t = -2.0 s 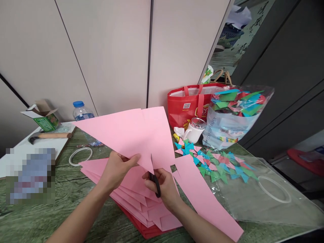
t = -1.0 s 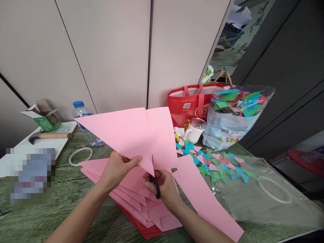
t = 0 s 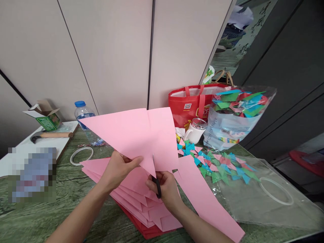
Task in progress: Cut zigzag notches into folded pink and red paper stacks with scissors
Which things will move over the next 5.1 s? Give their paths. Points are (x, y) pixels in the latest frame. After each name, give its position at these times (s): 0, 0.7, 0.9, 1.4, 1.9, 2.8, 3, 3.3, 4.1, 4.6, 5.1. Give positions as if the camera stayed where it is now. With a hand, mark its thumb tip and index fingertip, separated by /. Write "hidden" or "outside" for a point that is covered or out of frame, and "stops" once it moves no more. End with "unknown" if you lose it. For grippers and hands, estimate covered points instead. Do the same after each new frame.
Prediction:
folded pink paper sheet: (138, 135) (139, 137) (139, 135) (139, 137) (139, 137) (138, 140) (138, 139) (132, 133) (121, 129) (133, 137) (132, 137)
left hand: (144, 157)/(143, 153) (145, 159)/(145, 152) (144, 158)/(144, 154) (146, 159)/(145, 153) (147, 159)/(146, 154) (146, 160)/(147, 155) (146, 160)/(146, 155) (138, 151)/(136, 143) (131, 147)/(130, 144) (141, 154)/(140, 149) (142, 155)/(141, 150)
right hand: (144, 184)/(151, 181) (145, 182)/(151, 171) (147, 183)/(151, 166) (148, 180)/(150, 172) (147, 181)/(154, 175) (147, 180)/(152, 178) (147, 178)/(152, 181) (146, 180)/(150, 177) (144, 188)/(143, 165) (144, 185)/(148, 170) (147, 181)/(149, 171)

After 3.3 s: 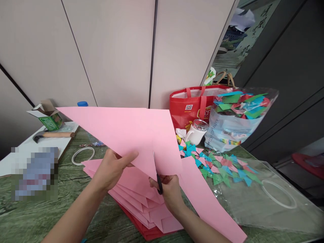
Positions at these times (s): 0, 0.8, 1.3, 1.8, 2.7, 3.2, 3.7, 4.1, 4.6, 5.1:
folded pink paper sheet: (134, 134) (123, 130) (134, 137) (133, 137) (134, 138) (135, 138) (137, 139) (137, 141) stops
black-handled scissors: (158, 175) (153, 179) (159, 178) (160, 179) (160, 177) (160, 176) (159, 174) (160, 171) (160, 167) (161, 166)
left hand: (140, 151)/(138, 144) (133, 148)/(132, 144) (143, 154)/(142, 149) (143, 155)/(143, 151) (144, 157)/(144, 152) (145, 157)/(144, 152) (140, 153)/(139, 147) (144, 156)/(142, 149) (145, 157)/(144, 152) (145, 157)/(145, 152)
right hand: (147, 181)/(152, 178) (146, 189)/(144, 165) (145, 186)/(149, 171) (148, 182)/(151, 172) (149, 182)/(151, 172) (149, 183)/(151, 174) (152, 183)/(151, 175) (147, 182)/(152, 171) (148, 179)/(153, 169) (148, 179)/(154, 171)

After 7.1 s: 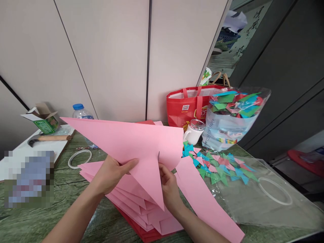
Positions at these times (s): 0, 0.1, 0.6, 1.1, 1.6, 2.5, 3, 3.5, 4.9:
folded pink paper sheet: (137, 148) (137, 149) (137, 149) (138, 149) (138, 150) (138, 154) (140, 156) stops
left hand: (139, 159)/(138, 153) (139, 158)/(139, 153) (140, 158)/(138, 152) (139, 158)/(138, 152) (139, 159)/(138, 151) (133, 155)/(132, 150) (136, 157)/(135, 153) (135, 157)/(134, 149) (136, 157)/(135, 149)

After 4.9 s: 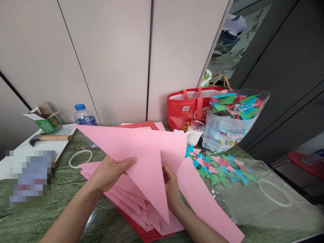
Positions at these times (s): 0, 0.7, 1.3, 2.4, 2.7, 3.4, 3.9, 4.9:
folded pink paper sheet: (142, 157) (144, 159) (144, 159) (144, 158) (143, 163) (144, 165) stops
black-handled scissors: (161, 163) (164, 160) (164, 161) (165, 169) (165, 160) stops
right hand: (149, 179)/(152, 168) (151, 176)/(155, 165) (152, 176)/(155, 165) (154, 175)/(155, 163) (151, 176)/(153, 164) (153, 173)/(156, 161) stops

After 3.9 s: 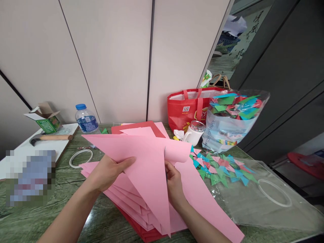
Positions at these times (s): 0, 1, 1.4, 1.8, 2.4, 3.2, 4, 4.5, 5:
folded pink paper sheet: (144, 165) (145, 166) (146, 167) (148, 160) (136, 180) (135, 184) (136, 185) stops
black-handled scissors: (165, 161) (166, 159) (167, 159) (170, 155) (160, 166) (159, 172) stops
left hand: (136, 157)/(137, 152) (137, 157)/(138, 152) (137, 158)/(138, 153) (139, 152)/(140, 145) (127, 170)/(130, 160) (127, 173)/(129, 167) (127, 174)/(130, 170) (129, 175)/(131, 171) (129, 177)/(133, 171)
right hand: (154, 173)/(156, 163) (155, 174)/(156, 162) (155, 173)/(157, 162) (159, 165)/(160, 154) (152, 175)/(151, 164) (152, 179)/(151, 166) (151, 178)/(151, 167) (153, 177)/(151, 168) (153, 176)/(152, 165)

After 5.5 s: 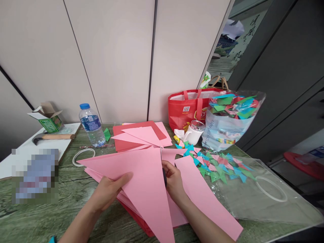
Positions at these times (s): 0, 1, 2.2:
folded pink paper sheet: (141, 182) (137, 173) (131, 149)
black-handled scissors: (163, 169) (164, 166) (163, 159)
left hand: (133, 174)/(136, 169) (121, 160)/(126, 160) (126, 163)/(126, 156)
right hand: (155, 173)/(155, 165) (154, 173)/(159, 163) (156, 163)/(158, 156)

